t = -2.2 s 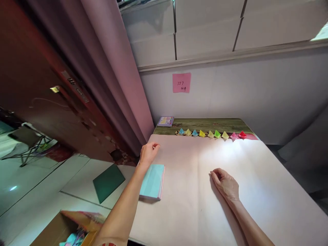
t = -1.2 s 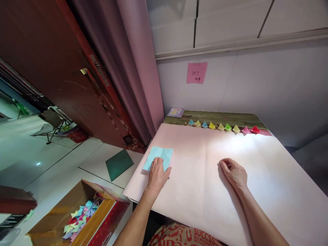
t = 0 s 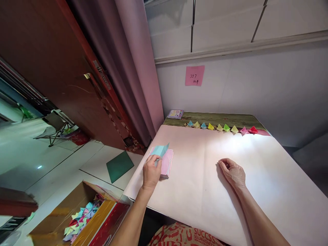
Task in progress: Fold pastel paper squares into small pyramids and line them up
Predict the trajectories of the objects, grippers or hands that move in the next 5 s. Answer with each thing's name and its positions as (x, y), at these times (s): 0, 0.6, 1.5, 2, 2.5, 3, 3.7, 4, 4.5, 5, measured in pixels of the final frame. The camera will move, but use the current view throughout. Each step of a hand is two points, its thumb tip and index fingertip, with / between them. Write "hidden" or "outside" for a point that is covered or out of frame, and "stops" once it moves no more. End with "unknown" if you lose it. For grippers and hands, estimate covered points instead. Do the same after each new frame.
light blue origami paper: (159, 152) (201, 164) (198, 160) (207, 151) (200, 149) (200, 152) (200, 148) stops
left hand: (161, 161)/(163, 161) (194, 172)/(197, 169) (202, 176)/(205, 173) (204, 166)/(204, 167) (202, 150)/(200, 153) (201, 153)/(203, 160) (205, 157)/(205, 156) (204, 156)/(204, 157) stops
right hand: (221, 162)/(220, 164) (214, 169)/(210, 168) (203, 160)/(211, 160) (215, 154)/(214, 158) (216, 152)/(214, 149) (209, 161)/(208, 159) (209, 157)/(210, 160) (209, 157)/(211, 155) (209, 156)/(209, 159) (210, 156)/(209, 159)

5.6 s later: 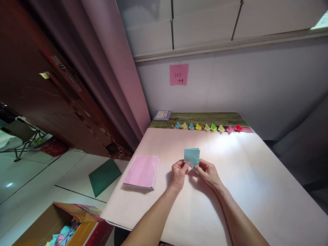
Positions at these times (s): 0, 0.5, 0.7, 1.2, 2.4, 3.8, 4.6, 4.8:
left hand: (190, 163)/(190, 165) (181, 159)/(185, 155) (184, 160)/(185, 157) (186, 161)/(187, 159) (189, 162)/(187, 157) (188, 162)/(186, 162) (188, 160)/(186, 163) (184, 159)/(183, 161)
right hand: (195, 167)/(194, 168) (196, 167)/(201, 150) (197, 168)/(195, 159) (196, 167)/(196, 166) (196, 164)/(197, 169) (196, 165)/(197, 172) (198, 168)/(198, 165) (202, 165)/(202, 162)

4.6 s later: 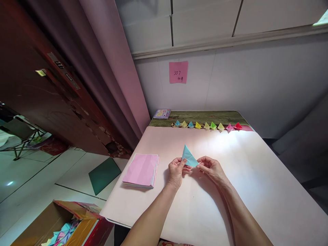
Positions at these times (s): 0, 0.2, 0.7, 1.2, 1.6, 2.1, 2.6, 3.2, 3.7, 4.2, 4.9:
light blue origami paper: (189, 157) (185, 156) (199, 171) (199, 172) (200, 172) (192, 161) (192, 165) (196, 168) (196, 167) (199, 167) (202, 168)
left hand: (187, 159)/(185, 161) (184, 157)/(182, 160) (195, 167)/(193, 171) (197, 168)/(194, 171) (197, 168)/(195, 171) (187, 160)/(187, 163) (187, 160)/(189, 164) (190, 162)/(191, 166) (190, 162)/(191, 162) (192, 163)/(192, 165) (196, 170)/(197, 163)
right hand: (197, 166)/(197, 164) (201, 163)/(201, 160) (194, 167)/(194, 168) (200, 160)/(199, 161) (198, 160)/(198, 165) (209, 154)/(205, 155) (197, 160)/(194, 162) (200, 159)/(198, 162) (198, 162)/(200, 153) (194, 166)/(197, 155) (195, 168)/(199, 158)

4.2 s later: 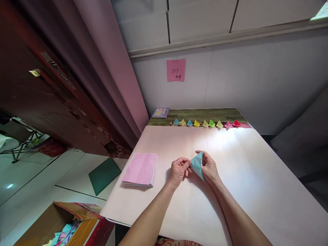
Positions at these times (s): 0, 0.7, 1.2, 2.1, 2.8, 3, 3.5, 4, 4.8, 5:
light blue origami paper: (198, 165) (201, 166) (201, 165) (191, 162) (189, 160) (189, 159) (188, 160) (190, 163) (189, 160) (188, 159)
left hand: (191, 161)/(191, 163) (195, 168)/(196, 161) (194, 170)/(197, 165) (190, 163)/(189, 166) (184, 158)/(187, 163) (188, 160)/(190, 163) stops
right hand: (193, 164)/(196, 153) (195, 166)/(198, 156) (194, 167)/(197, 157) (193, 163)/(195, 168) (194, 160)/(193, 163) (194, 161)/(193, 154) (194, 162)/(194, 160) (193, 161)/(195, 166) stops

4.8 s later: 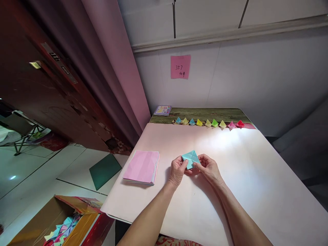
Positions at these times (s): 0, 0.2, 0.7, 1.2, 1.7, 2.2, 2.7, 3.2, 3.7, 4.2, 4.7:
right hand: (194, 163)/(197, 162) (195, 162)/(196, 163) (192, 163)/(194, 166) (194, 164)/(192, 161) (195, 162)/(195, 156) (195, 163)/(193, 157) (194, 164)/(195, 152) (195, 166)/(200, 162) (195, 162)/(195, 163) (195, 163)/(196, 158) (196, 161)/(197, 157)

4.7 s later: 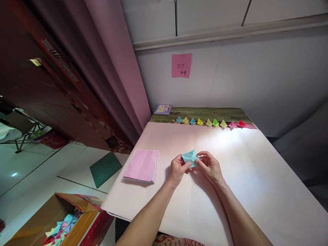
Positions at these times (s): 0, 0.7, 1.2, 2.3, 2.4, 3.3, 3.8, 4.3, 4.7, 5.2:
light blue origami paper: (190, 158) (187, 159) (188, 160) (191, 165) (192, 165) (189, 156) (192, 159) (191, 164) (190, 163) (189, 161)
left hand: (193, 163)/(189, 159) (193, 163)/(189, 158) (193, 163)/(189, 159) (190, 161)/(189, 163) (191, 161)/(190, 162) (189, 158)/(188, 160) (192, 162)/(191, 165) (188, 158)/(187, 162) (187, 158)/(185, 160) (184, 156)/(184, 159)
right hand: (197, 160)/(197, 157) (193, 162)/(189, 157) (193, 162)/(191, 161) (193, 162)/(192, 164) (193, 162)/(193, 163) (196, 159)/(196, 163) (195, 160)/(195, 163) (192, 165)/(193, 164) (194, 162)/(192, 162) (194, 162)/(192, 160)

